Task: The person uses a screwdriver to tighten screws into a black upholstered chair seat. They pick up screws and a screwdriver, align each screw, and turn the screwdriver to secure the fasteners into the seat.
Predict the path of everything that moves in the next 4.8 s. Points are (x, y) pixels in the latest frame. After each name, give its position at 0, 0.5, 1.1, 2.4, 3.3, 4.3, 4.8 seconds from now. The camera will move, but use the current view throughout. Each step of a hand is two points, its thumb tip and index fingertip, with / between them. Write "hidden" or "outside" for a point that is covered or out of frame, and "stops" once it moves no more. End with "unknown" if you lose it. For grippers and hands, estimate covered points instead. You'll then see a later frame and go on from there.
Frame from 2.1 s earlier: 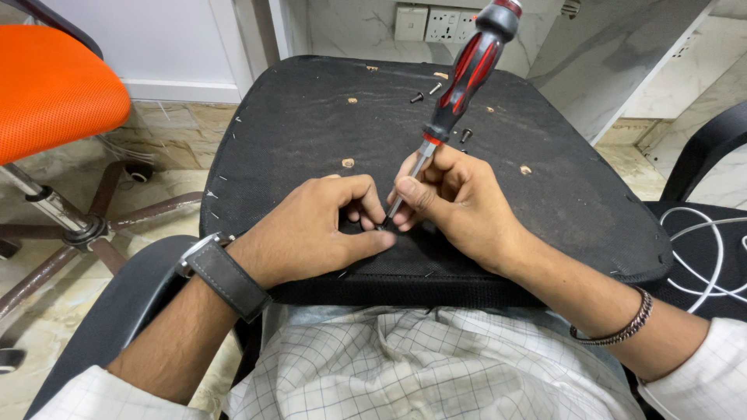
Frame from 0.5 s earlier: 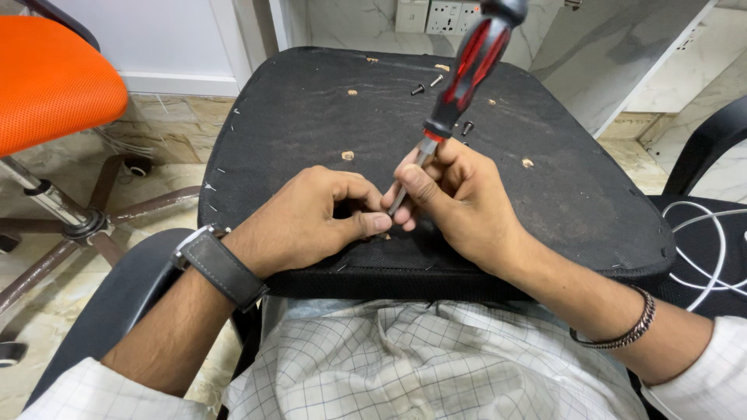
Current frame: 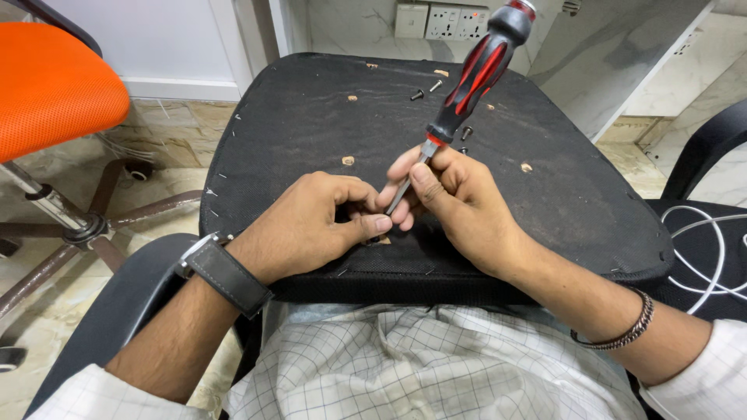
red and black screwdriver: (451, 115) (447, 115) (453, 121) (448, 122) (384, 112) (415, 111) (410, 108)
left hand: (389, 226)/(382, 223) (389, 230)/(379, 229) (387, 229)/(381, 228) (384, 232)/(376, 234) (374, 233)/(377, 229) stops
right hand: (418, 168)/(396, 175) (411, 169)/(400, 181) (404, 180)/(404, 185) (405, 179)/(389, 194) (372, 182)/(383, 187) (399, 172)/(372, 173) (400, 172)/(375, 172)

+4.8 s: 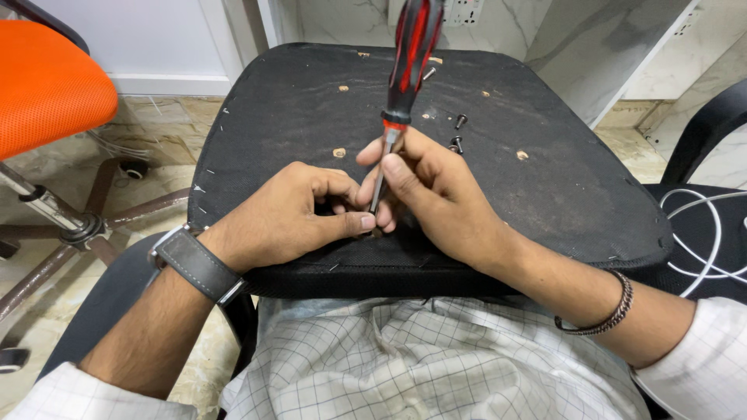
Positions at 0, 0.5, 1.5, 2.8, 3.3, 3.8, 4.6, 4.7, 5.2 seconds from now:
red and black screwdriver: (402, 96) (410, 101) (408, 104) (406, 101) (407, 100) (414, 104) (405, 101) stops
right hand: (392, 162)/(367, 162) (383, 169)/(377, 162) (384, 166)/(380, 167) (383, 165)/(368, 166) (381, 163)/(377, 173) (380, 171)/(381, 169) (392, 159)/(371, 166) stops

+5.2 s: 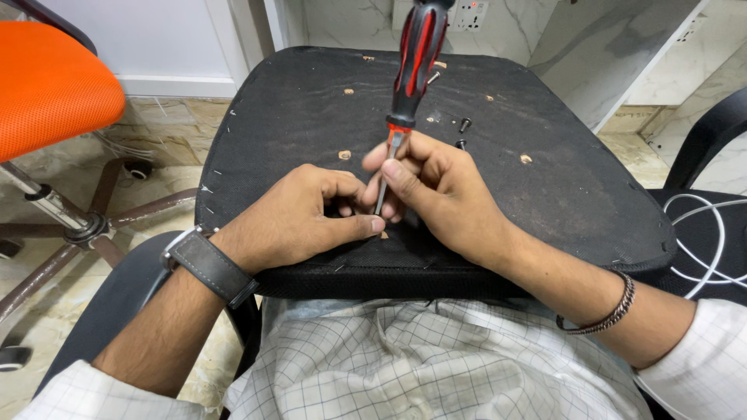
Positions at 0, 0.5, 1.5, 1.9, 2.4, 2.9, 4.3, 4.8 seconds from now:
red and black screwdriver: (406, 100) (424, 106) (417, 107) (405, 101) (404, 102) (422, 107) (397, 102) (413, 110)
right hand: (390, 166)/(372, 166) (395, 163)/(369, 163) (382, 171)/(387, 176) (384, 165)/(384, 175) (389, 161)/(373, 168) (405, 155)/(372, 168) (385, 165)/(369, 167) (382, 171)/(379, 174)

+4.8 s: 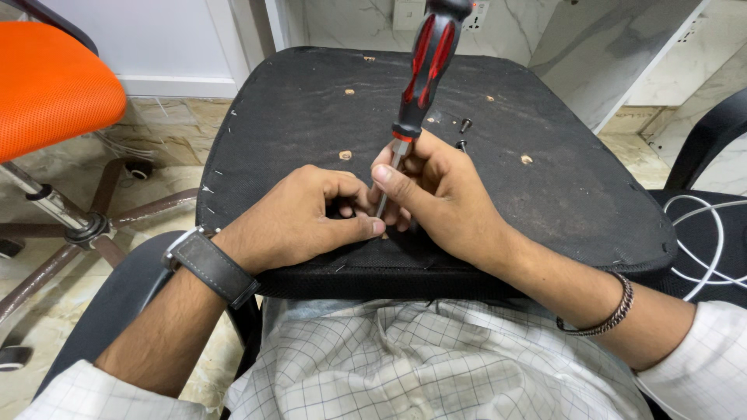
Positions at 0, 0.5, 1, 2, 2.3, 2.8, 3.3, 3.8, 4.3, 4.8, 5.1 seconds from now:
red and black screwdriver: (413, 110) (412, 110) (401, 108) (404, 108) (402, 110) (408, 110) (404, 111) (405, 106) (396, 106) (401, 109) (413, 115)
right hand: (383, 171)/(379, 174) (378, 175)/(387, 171) (378, 171)/(385, 171) (384, 165)/(385, 172) (393, 163)/(375, 163) (400, 160)/(377, 163) (383, 168)/(386, 173) (392, 165)/(372, 175) (391, 164)/(373, 176) (394, 164)/(371, 174) (381, 175)/(382, 177)

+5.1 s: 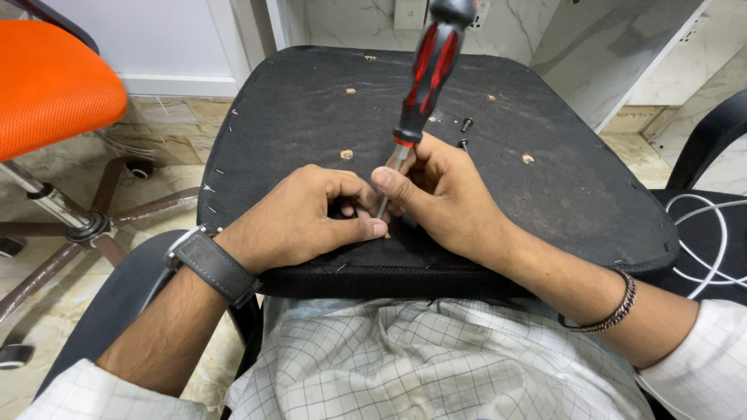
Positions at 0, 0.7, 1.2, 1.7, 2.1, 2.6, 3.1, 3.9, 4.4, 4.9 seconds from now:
red and black screwdriver: (414, 114) (410, 111) (411, 112) (410, 120) (398, 119) (410, 118) (417, 118) (410, 112) (418, 115) (412, 117)
left hand: (381, 229)/(374, 228) (381, 233)/(366, 233) (382, 235)/(367, 230) (380, 233)/(365, 229) (381, 236)/(355, 233) (381, 235)/(362, 231) (384, 232)/(357, 231) (380, 234)/(352, 233) (383, 234)/(365, 233) (385, 234)/(370, 228)
right hand: (382, 173)/(383, 176) (389, 168)/(368, 171) (384, 169)/(374, 186) (378, 188)/(379, 189) (376, 195)/(377, 194) (383, 181)/(375, 190) (393, 168)/(369, 183) (389, 168)/(377, 191) (403, 162)/(376, 189) (399, 167)/(365, 189)

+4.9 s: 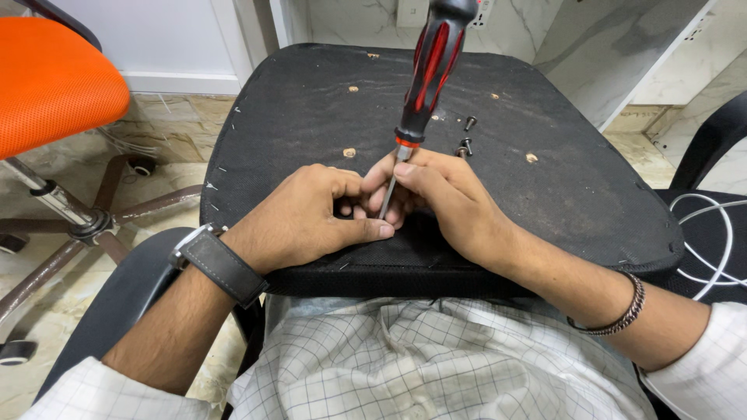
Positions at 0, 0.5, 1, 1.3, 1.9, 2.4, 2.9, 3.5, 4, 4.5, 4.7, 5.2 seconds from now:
red and black screwdriver: (416, 114) (423, 115) (375, 123) (393, 123) (445, 111) (435, 109) (428, 112) (429, 115) (429, 122) (420, 112) stops
right hand: (402, 164)/(367, 187) (394, 166)/(374, 197) (389, 172)/(388, 208) (403, 146)/(411, 181) (410, 149)/(399, 183) (404, 150)/(397, 183) (401, 157)/(379, 182) (399, 167)/(380, 186) (388, 172)/(392, 199) (404, 159)/(382, 190) (393, 162)/(384, 193) (400, 164)/(382, 188)

